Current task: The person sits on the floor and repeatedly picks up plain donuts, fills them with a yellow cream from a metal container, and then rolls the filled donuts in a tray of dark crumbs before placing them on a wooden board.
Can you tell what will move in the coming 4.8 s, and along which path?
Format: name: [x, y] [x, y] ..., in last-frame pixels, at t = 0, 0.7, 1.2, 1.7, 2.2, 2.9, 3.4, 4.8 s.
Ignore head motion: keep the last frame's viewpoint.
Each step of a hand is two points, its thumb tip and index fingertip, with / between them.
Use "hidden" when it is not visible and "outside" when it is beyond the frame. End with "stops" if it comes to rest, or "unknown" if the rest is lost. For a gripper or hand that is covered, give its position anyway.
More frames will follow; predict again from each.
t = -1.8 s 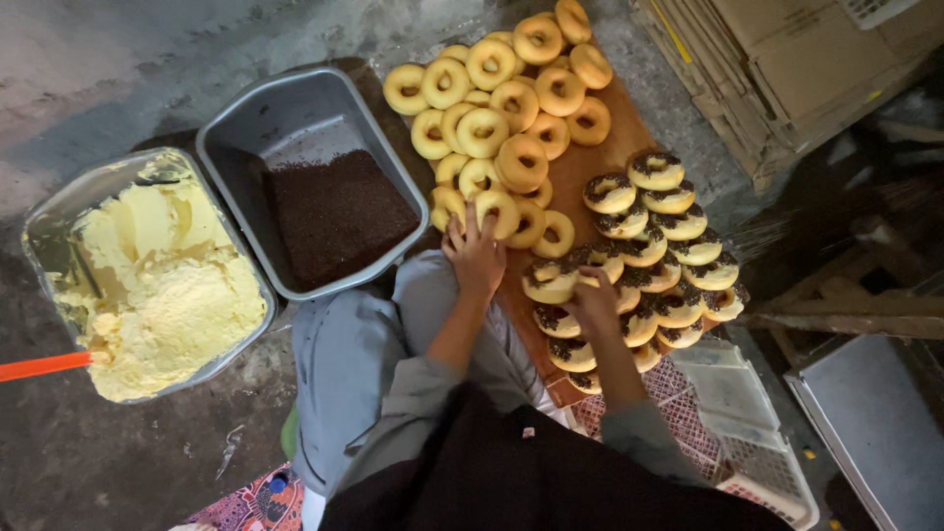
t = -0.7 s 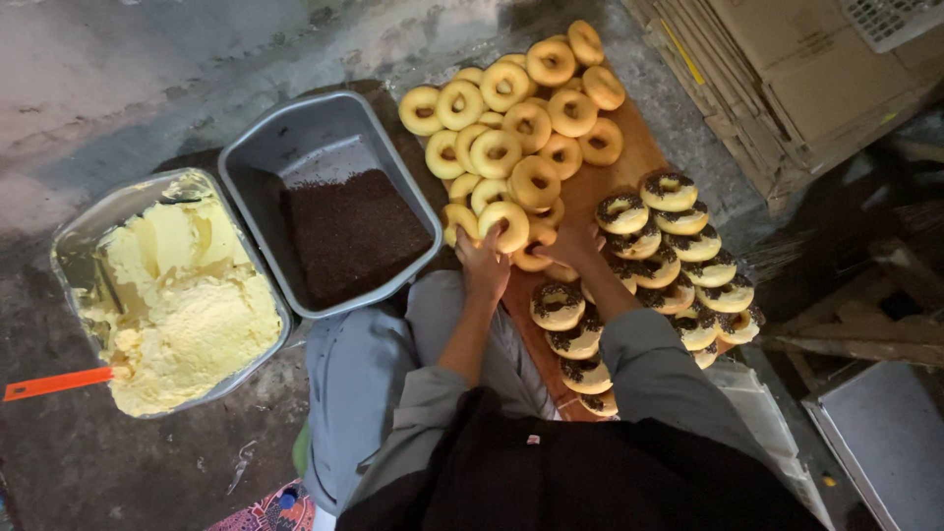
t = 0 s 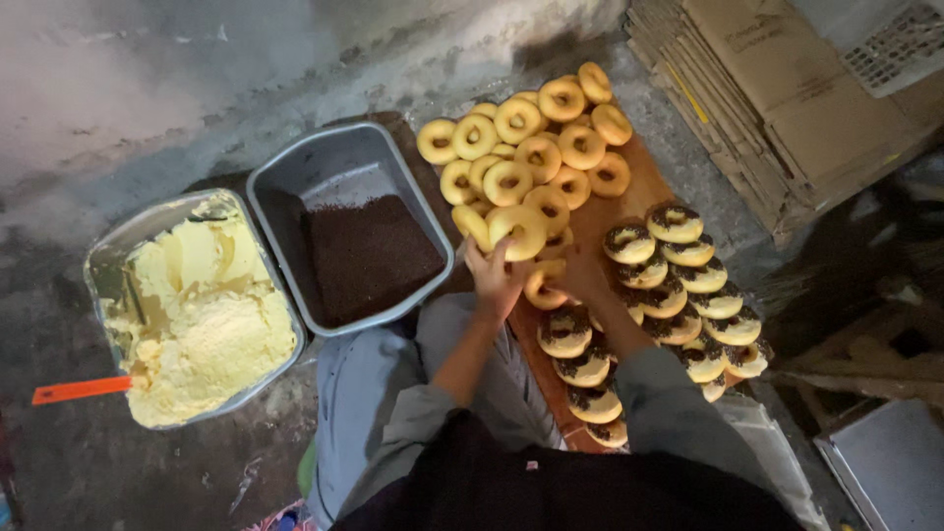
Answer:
ring donut: [549, 283] [566, 313] [357, 383] [188, 371] [203, 368] [197, 424] [207, 410] [516, 293]
ring donut: [542, 299] [540, 330] [349, 368] [225, 468] [232, 443] [233, 447] [241, 442] [344, 386]
plain ring donut: [516, 232] [479, 180] stops
left hand: [521, 256]/[511, 235] [514, 279]/[518, 278] [328, 383]/[362, 355] [181, 507]/[205, 462] [201, 474]/[216, 438] [201, 469]/[219, 433] [198, 466]/[226, 425] [302, 397]/[328, 373]
right hand: [544, 285]/[562, 252] [557, 320]/[564, 300] [367, 412]/[366, 363] [206, 400]/[176, 391] [222, 403]/[189, 397] [229, 461]/[194, 459] [232, 433]/[205, 421] [545, 303]/[539, 289]

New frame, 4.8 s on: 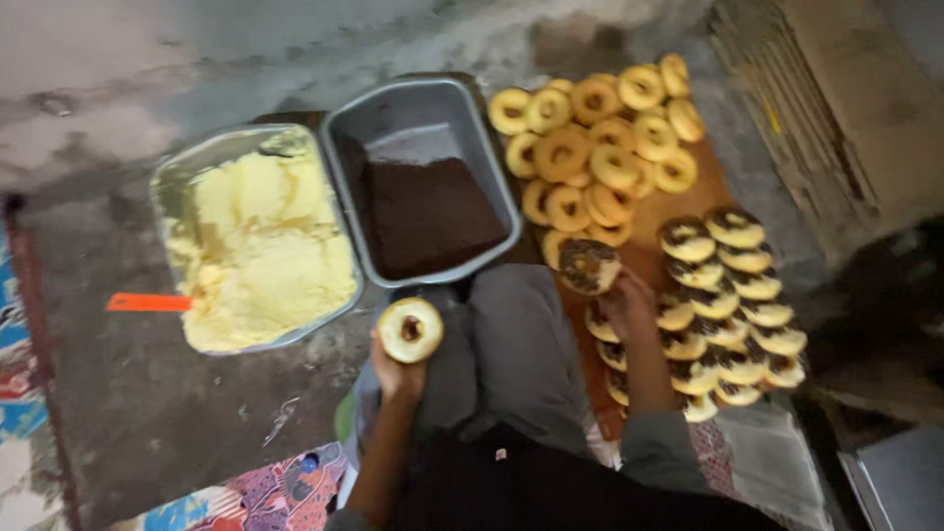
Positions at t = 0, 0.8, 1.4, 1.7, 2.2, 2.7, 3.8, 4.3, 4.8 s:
ring donut: [587, 265] [651, 276] stops
ring donut: [410, 329] [488, 359] [431, 235] [462, 236] [608, 289] [600, 286] stops
ring donut: [614, 165] [614, 165] [614, 165] [614, 165] [614, 165] [614, 165] [456, 296] [278, 316] [281, 307]
ring donut: [609, 202] [609, 202] [609, 202] [609, 202] [609, 202] [609, 202] [454, 331] [329, 375] [323, 368]
left hand: [372, 332]/[398, 314] [453, 327]/[479, 325] [423, 314]/[425, 301] [405, 314]/[390, 305] [386, 345]/[364, 332] [373, 347]/[360, 340] [410, 325]/[449, 305] [271, 405]/[295, 371] [260, 399]/[286, 364]
right hand: [616, 278]/[611, 264] [529, 315]/[503, 313] [430, 249]/[424, 236] [490, 227]/[473, 219] [622, 296]/[634, 283] [667, 257]/[669, 258] [463, 286]/[461, 272] [303, 336]/[282, 333] [303, 332]/[278, 335]

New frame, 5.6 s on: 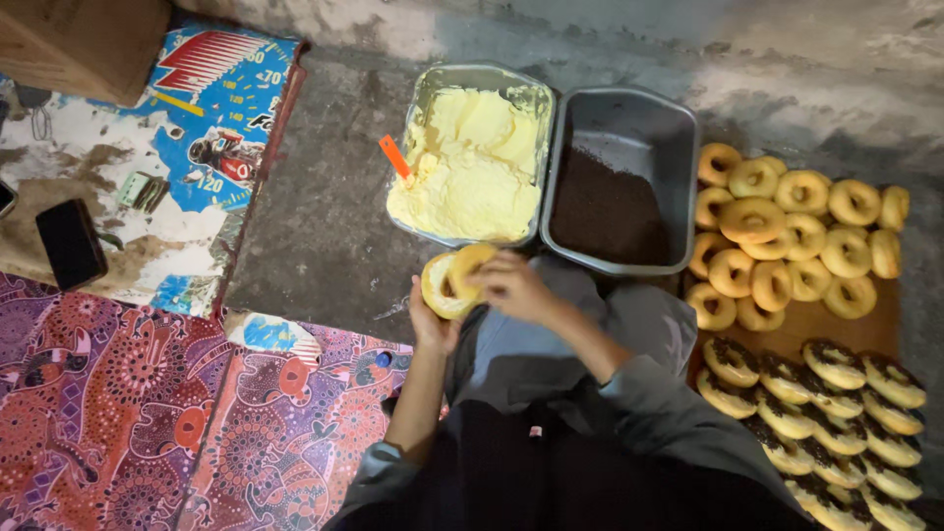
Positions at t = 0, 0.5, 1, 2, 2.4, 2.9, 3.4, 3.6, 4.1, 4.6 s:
ring donut: [474, 270] [527, 278] [569, 240] [870, 390] [923, 386] [901, 381] stops
ring donut: [445, 286] [500, 276] [495, 269] [520, 306] [538, 313] [607, 350] [589, 248] [599, 246] [799, 373] [853, 368]
left hand: [412, 277]/[448, 264] [493, 274]/[505, 254] [470, 261]/[499, 249] [498, 294]/[523, 287] [516, 299]/[539, 286] [593, 311]/[620, 323] [535, 292]/[560, 292] [533, 291]/[558, 291] [541, 286]/[570, 290] [552, 290]/[582, 292]
right hand: [482, 292]/[466, 278] [533, 294]/[539, 262] [576, 261]/[575, 231] [906, 412]/[912, 399] outside [735, 352]/[709, 327] [595, 250]/[593, 235] [604, 260]/[593, 245] [833, 398]/[835, 381] [880, 380]/[892, 379]

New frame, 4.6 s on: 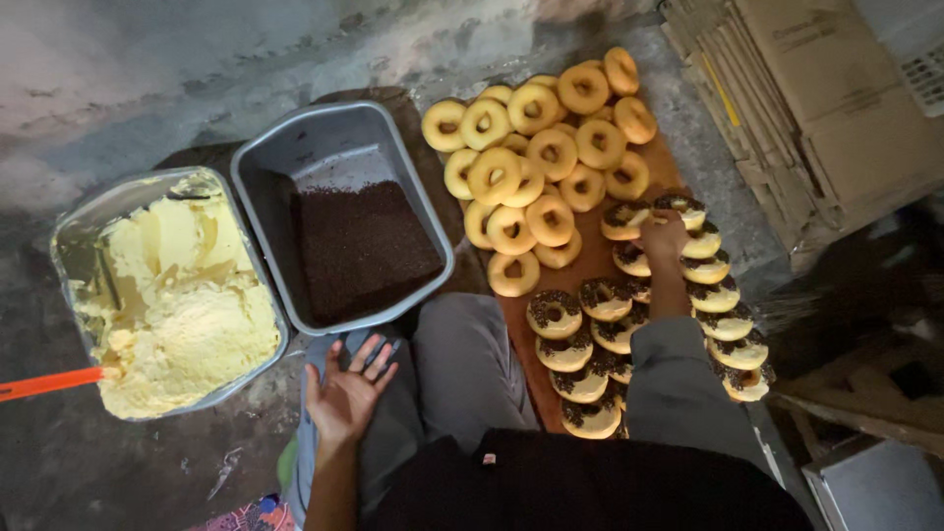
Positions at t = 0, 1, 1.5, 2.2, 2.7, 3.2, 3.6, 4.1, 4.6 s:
ring donut: [550, 220] [469, 287] [248, 395] [207, 337] [211, 350] [242, 390] [364, 264] [445, 263] [577, 268]
ring donut: [510, 230] [455, 317] [253, 414] [232, 414] [231, 418] [248, 408] [344, 377] [330, 384] [327, 388]
left hand: [305, 366]/[339, 343] [340, 371]/[379, 353] [204, 434]/[229, 397] [187, 445]/[202, 415] [181, 445]/[204, 413] [202, 413]/[227, 380] [300, 382]/[328, 361] [292, 391]/[316, 371] [288, 393]/[318, 364]
right hand: [645, 221]/[652, 213] [466, 301]/[470, 285] [245, 428]/[230, 405] [208, 380]/[180, 379] [211, 388]/[184, 383] [277, 410]/[230, 396] [360, 273]/[348, 254] [472, 256]/[457, 248] [597, 277]/[607, 266]

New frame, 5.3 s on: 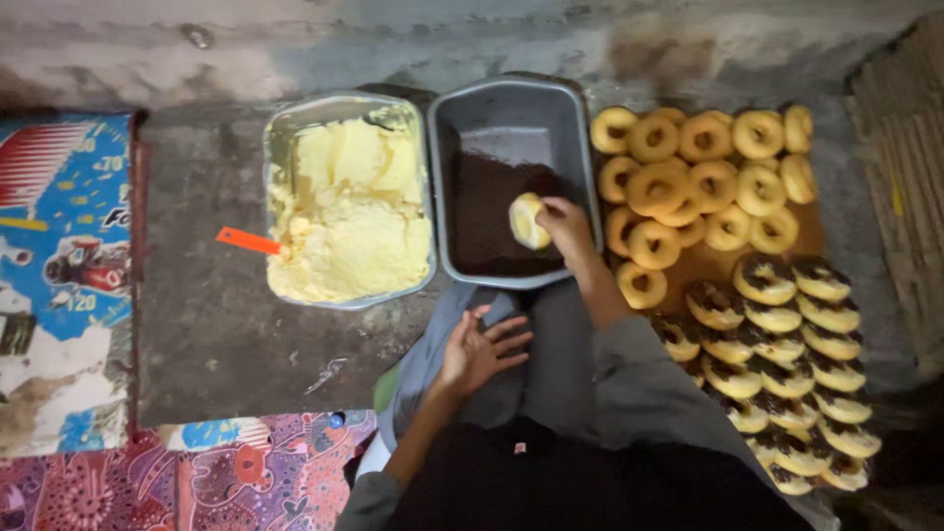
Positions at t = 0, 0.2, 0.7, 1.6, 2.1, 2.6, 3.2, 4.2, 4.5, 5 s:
ring donut: [529, 220] [511, 241] [613, 267] [701, 272] stops
ring donut: [653, 243] [653, 243] [653, 243] [653, 243] [653, 243] [648, 275] [622, 281] [372, 339] [359, 250] [365, 258]
ring donut: [640, 285] [640, 285] [640, 285] [640, 285] [640, 285] [640, 285] [603, 306] [362, 345] [347, 333] [353, 325]
left hand: [465, 312]/[490, 307] [468, 309]/[493, 304] [464, 307]/[492, 302] [464, 307]/[496, 303] [463, 307]/[493, 302] [460, 307]/[490, 302] [530, 334]/[537, 307] [334, 338]/[368, 318] [309, 340]/[337, 323] [320, 332]/[339, 312]
right hand: [530, 227]/[524, 218] [507, 245]/[505, 229] [653, 266]/[636, 253] [726, 310]/[762, 299] [696, 295]/[751, 278] [645, 274]/[671, 244] [606, 299]/[629, 264] [395, 359]/[375, 337] [363, 282]/[345, 267] [369, 288]/[349, 270]

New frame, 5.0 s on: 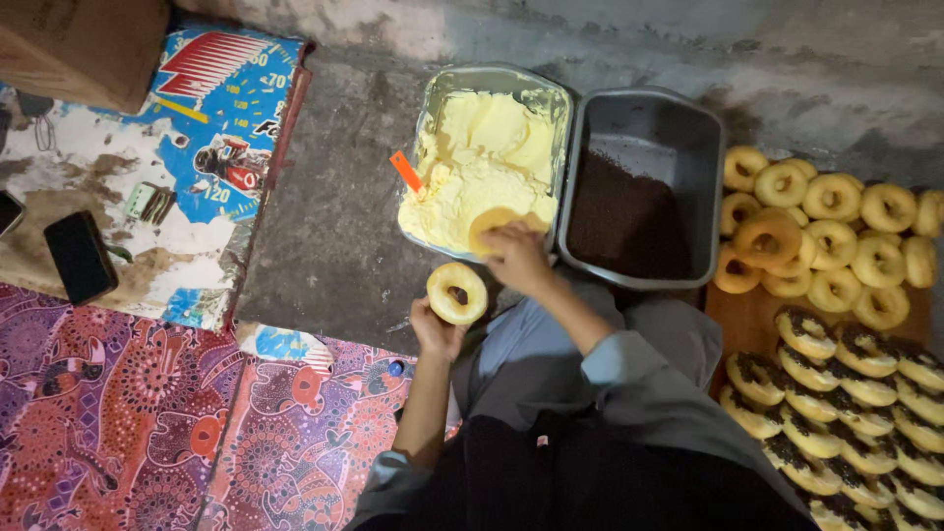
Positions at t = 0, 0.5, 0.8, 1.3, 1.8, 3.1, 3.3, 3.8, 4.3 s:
ring donut: [496, 233] [480, 249] [525, 267] [566, 268] [619, 246] [769, 364] stops
ring donut: [456, 294] [462, 294] [476, 298] [534, 283] [564, 317] [610, 360] [645, 238] [630, 251] [811, 349]
left hand: [425, 291]/[447, 277] [429, 286]/[456, 275] [446, 284]/[478, 276] [509, 267]/[539, 261] [531, 303]/[564, 299] [591, 319]/[614, 333] [568, 306]/[594, 310] stops
right hand: [488, 262]/[476, 240] [481, 276]/[472, 254] [514, 307]/[505, 280] [573, 303]/[567, 265] [615, 258]/[607, 243] [644, 322]/[621, 316] [646, 242]/[644, 229] [641, 249]/[633, 241] [822, 374]/[838, 359]

